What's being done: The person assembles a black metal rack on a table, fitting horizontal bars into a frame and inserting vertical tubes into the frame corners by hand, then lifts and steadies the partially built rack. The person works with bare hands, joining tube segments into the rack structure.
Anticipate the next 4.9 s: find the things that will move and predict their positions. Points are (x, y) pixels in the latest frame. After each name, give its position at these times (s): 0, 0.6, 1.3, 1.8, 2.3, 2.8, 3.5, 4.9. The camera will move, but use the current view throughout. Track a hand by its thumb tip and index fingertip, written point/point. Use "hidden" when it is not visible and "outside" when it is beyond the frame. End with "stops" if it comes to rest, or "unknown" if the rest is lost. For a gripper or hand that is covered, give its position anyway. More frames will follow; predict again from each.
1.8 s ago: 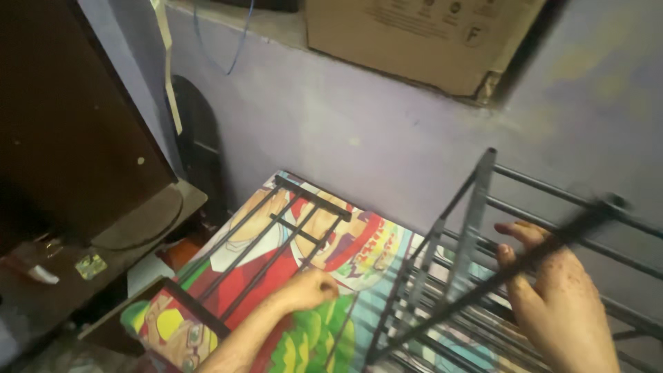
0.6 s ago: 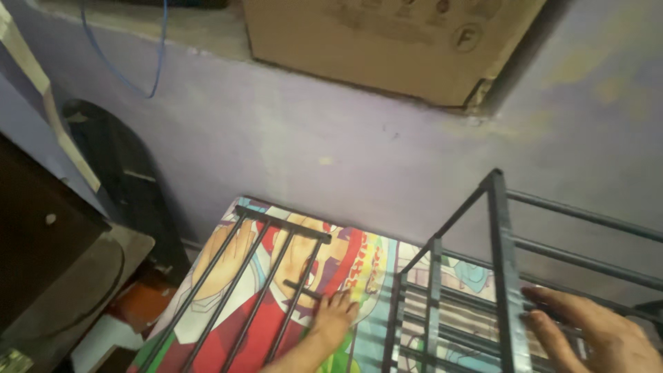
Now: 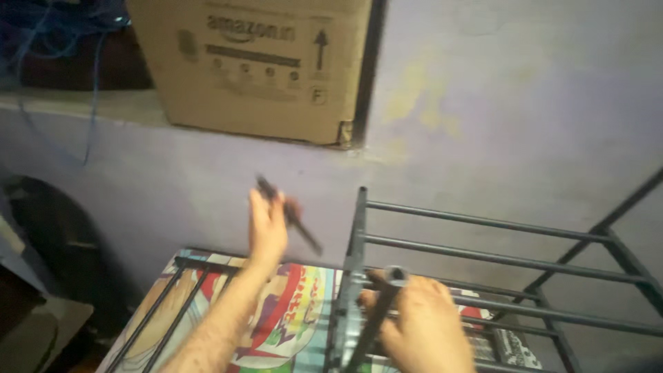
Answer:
short black metal tube: (289, 214) (345, 139) (366, 140) (364, 137) (371, 140) (359, 127) stops
black metal rack frame: (487, 295) (508, 292) (502, 293) (501, 290) (498, 288) (479, 323) (441, 323) (430, 276)
left hand: (281, 199)/(276, 196) (337, 116)/(331, 93) (367, 124)/(365, 99) (379, 116)/(372, 134) (385, 123)/(371, 145) (323, 251)/(327, 245) outside (289, 352)/(284, 342)
right hand: (367, 302)/(381, 280) (350, 298)/(363, 269) (349, 296)/(362, 271) (351, 294)/(362, 271) (356, 298)/(366, 268) outside/(400, 359) outside (417, 356)/(420, 347)

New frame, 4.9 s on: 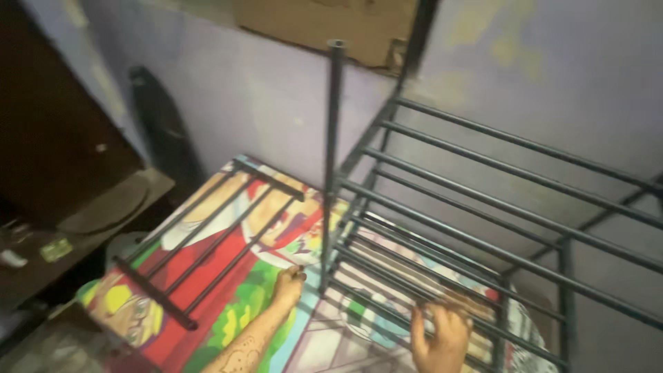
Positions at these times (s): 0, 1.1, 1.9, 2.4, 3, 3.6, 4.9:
black four-bar shelf panel: (212, 240) (153, 183) (161, 327) (153, 322) (158, 310) stops
left hand: (306, 270)/(305, 261) (232, 301)/(245, 269) (264, 369)/(270, 354) (288, 361)/(294, 348) stops
right hand: (414, 311)/(420, 304) (307, 307)/(315, 289) (326, 343)/(322, 331) (342, 334)/(328, 333) (342, 333)/(332, 344) (341, 334)/(332, 343) (338, 336)/(323, 337)

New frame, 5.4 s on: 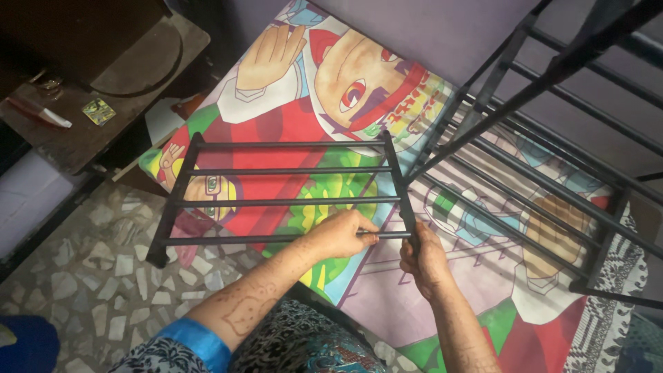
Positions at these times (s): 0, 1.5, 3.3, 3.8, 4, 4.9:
left hand: (377, 241)/(379, 234) (164, 174)/(181, 198) outside unknown
right hand: (421, 221)/(404, 222) (402, 195)/(394, 218) unknown

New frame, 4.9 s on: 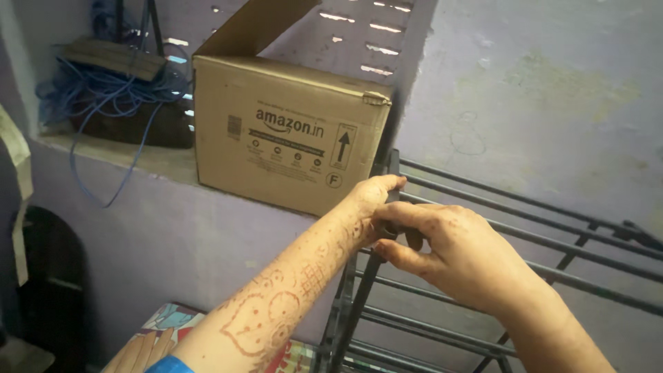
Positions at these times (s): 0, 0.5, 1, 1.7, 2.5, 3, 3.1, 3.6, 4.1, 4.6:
black four-bar shelf panel: (523, 238) (513, 226) (513, 230) (499, 232) (503, 233) (510, 234) (511, 240) (495, 237) (479, 231) (477, 236)
left hand: (403, 175)/(417, 206) (395, 173)/(413, 206) (407, 176)/(423, 205) (382, 253)/(409, 267) (369, 213)/(402, 226) (424, 199)/(431, 205) (425, 204)/(431, 207) (422, 207)/(434, 218) (403, 171)/(411, 168) (396, 174)/(402, 168)
right hand: (378, 250)/(377, 218) (368, 246)/(366, 214) (383, 253)/(378, 212) (401, 254)/(393, 217) (397, 262)/(385, 219) (442, 186)/(441, 166) (430, 173)/(440, 158) (407, 174)/(408, 157) (405, 172)/(405, 154) (396, 178)/(398, 162)

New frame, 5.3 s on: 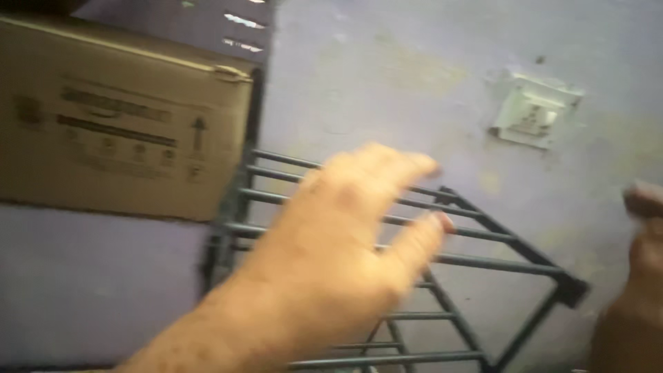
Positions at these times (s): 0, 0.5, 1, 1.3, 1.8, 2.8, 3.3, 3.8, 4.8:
black four-bar shelf panel: (399, 216) (367, 215) (401, 212) (407, 213) (414, 214) (339, 210) (348, 214) (356, 218) (349, 221)
left hand: (432, 228)/(421, 174) (570, 289)/(522, 262) (549, 266)/(510, 251) (538, 265)/(507, 253) (532, 264)/(502, 253) (433, 192)/(408, 186) (427, 186)/(416, 187) (432, 188)/(423, 187) (426, 186)/(416, 183)
right hand: (634, 230)/(630, 198) (511, 302)/(497, 285) (496, 296)/(477, 281) (492, 298)/(472, 282) (491, 299)/(470, 282) (405, 212)/(406, 198) (404, 206)/(397, 199) stops

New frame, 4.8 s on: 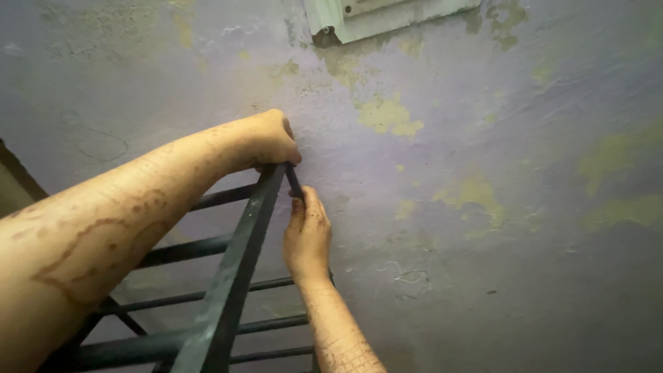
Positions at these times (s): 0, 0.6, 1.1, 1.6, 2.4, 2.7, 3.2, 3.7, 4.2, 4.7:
black four-bar shelf panel: (155, 259) (160, 258) (158, 260) (154, 261) (150, 262) (152, 261) (151, 262) (147, 266) (151, 256) (62, 264)
left hand: (302, 159)/(292, 161) (300, 161)/(291, 158) (300, 160)/(290, 158) (297, 159)/(283, 162) (293, 159)/(280, 169) (300, 150)/(285, 172) (307, 145)/(291, 169) (294, 153)/(285, 167) (306, 141)/(286, 161) (346, 237)/(320, 188)
right hand: (298, 195)/(295, 191) (298, 196)/(295, 189) (297, 198)/(294, 189) (296, 197)/(294, 189) (295, 197)/(292, 190) (294, 191)/(291, 194) (293, 191)/(291, 196) (294, 191)/(290, 198) (298, 192)/(295, 188) (310, 360)/(270, 343)

